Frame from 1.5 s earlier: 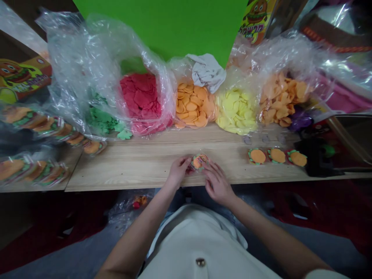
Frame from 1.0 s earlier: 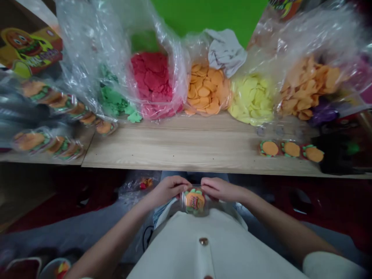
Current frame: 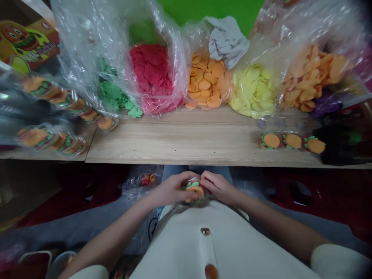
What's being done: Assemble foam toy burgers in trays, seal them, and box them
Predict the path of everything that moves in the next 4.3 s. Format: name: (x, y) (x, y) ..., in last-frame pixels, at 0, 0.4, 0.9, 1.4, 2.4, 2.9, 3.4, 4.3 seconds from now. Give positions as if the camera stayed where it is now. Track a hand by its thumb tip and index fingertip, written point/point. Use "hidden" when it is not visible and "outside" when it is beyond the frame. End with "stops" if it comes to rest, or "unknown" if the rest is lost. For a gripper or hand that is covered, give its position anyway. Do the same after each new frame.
foam toy burger in clear tray: (195, 190) (195, 170) (197, 149) (209, 171) (230, 170) (220, 140) (230, 130) (199, 128)
clear plastic lid with printed logo: (195, 192) (196, 171) (197, 148) (209, 171) (231, 171) (221, 139) (231, 130) (199, 128)
left hand: (197, 194)/(201, 180) (198, 169)/(194, 157) (189, 148)/(190, 142) (201, 157)/(204, 156) (229, 175)/(232, 161) (222, 140)/(217, 134) (230, 130)/(227, 123) (200, 129)/(196, 121)
right hand: (200, 182)/(204, 187) (208, 161)/(207, 169) (212, 154)/(210, 160) (222, 157)/(221, 160) (287, 151)/(282, 153) outside unknown

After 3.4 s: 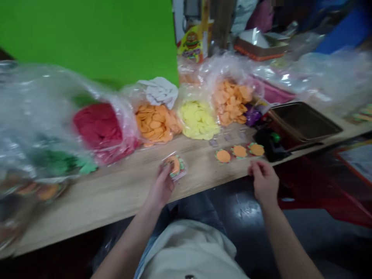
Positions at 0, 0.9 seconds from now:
foam toy burger in clear tray: (174, 166) (137, 178)
clear plastic lid with printed logo: (174, 165) (136, 177)
left hand: (171, 167)/(171, 159) (135, 180)/(135, 170)

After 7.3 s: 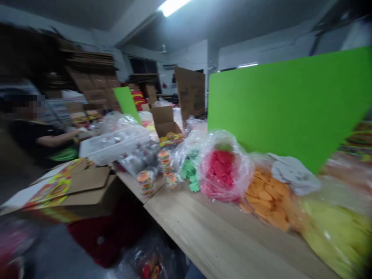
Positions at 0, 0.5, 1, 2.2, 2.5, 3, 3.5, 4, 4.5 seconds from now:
foam toy burger in clear tray: hidden hidden outside (271, 265) outside outside outside outside outside
clear plastic lid with printed logo: hidden hidden outside (268, 262) outside outside outside outside outside
left hand: (226, 244)/(230, 240) outside outside (269, 263)/(258, 246) outside outside outside outside outside

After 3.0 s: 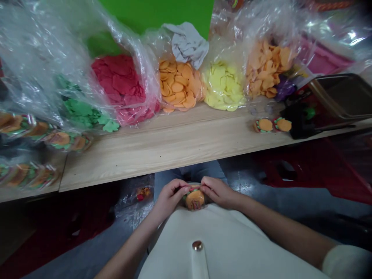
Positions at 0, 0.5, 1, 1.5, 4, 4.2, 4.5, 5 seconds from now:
foam toy burger in clear tray: (195, 199) (197, 202) (196, 197) (200, 203) (208, 127) (200, 126) (190, 127) (183, 131)
clear plastic lid with printed logo: (195, 202) (197, 204) (196, 200) (200, 205) (208, 126) (200, 126) (190, 126) (183, 130)
left hand: (187, 188)/(190, 190) (197, 190)/(201, 191) (191, 191)/(191, 185) (199, 193)/(199, 194) (197, 124)/(203, 122) (194, 126)/(197, 121) (188, 126)/(190, 119) (182, 129)/(185, 122)
right hand: (201, 189)/(204, 193) (202, 192)/(204, 196) (205, 190)/(210, 193) (205, 198)/(208, 201) unknown

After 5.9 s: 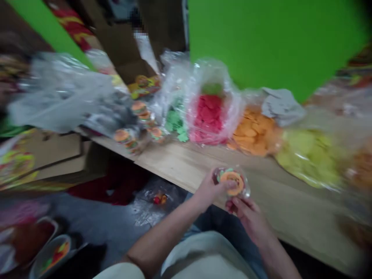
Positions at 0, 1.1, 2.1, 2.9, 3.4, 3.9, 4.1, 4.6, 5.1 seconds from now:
foam toy burger in clear tray: (232, 183) hidden (144, 158) stops
foam toy burger in clear tray: outside outside (257, 192) (256, 193) (256, 193) (252, 192) (253, 194) (228, 241) (223, 253)
clear plastic lid with printed logo: (232, 183) hidden (144, 157) stops
clear plastic lid with printed logo: (351, 201) (351, 201) (262, 193) (259, 192) (259, 191) (255, 191) (257, 193) (230, 245) (225, 257)
left hand: (234, 185)/(229, 172) (194, 158)/(190, 153) (256, 187)/(256, 190) (258, 189)/(257, 187) (262, 198)/(257, 185) (254, 186)/(252, 185) (250, 185)/(254, 186) (237, 219)/(240, 222) (232, 233)/(232, 233)
right hand: (231, 199)/(226, 201) outside (272, 220)/(264, 204) (283, 195)/(275, 205) (283, 195)/(273, 204) (280, 196)/(273, 203) (280, 198)/(274, 205) (250, 235)/(252, 247) (243, 248)/(246, 262)

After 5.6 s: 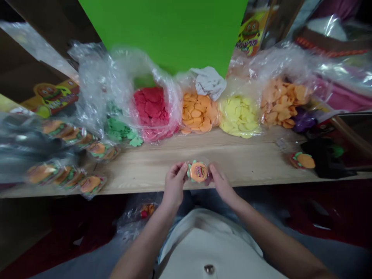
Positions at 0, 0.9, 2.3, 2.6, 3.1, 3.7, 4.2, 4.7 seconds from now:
foam toy burger in clear tray: (198, 172) (194, 168) (209, 195) (202, 199) (211, 227) (215, 231) (217, 235) (220, 233)
clear plastic lid with printed logo: (199, 171) (194, 166) (209, 194) (202, 200) (213, 231) (216, 234) (217, 238) (219, 234)
left hand: (188, 167)/(188, 167) (197, 165)/(197, 161) (195, 181)/(199, 181) (194, 189)/(196, 189) (209, 215)/(211, 212) (216, 217)/(216, 213) (221, 222)/(223, 224) (224, 222)/(225, 226)
right hand: (211, 165)/(208, 174) (207, 172)/(204, 179) (219, 189)/(217, 198) (217, 189)/(215, 197) (214, 218)/(221, 223) (223, 223)/(227, 225) (225, 231)/(229, 234) (224, 238)/(227, 234)

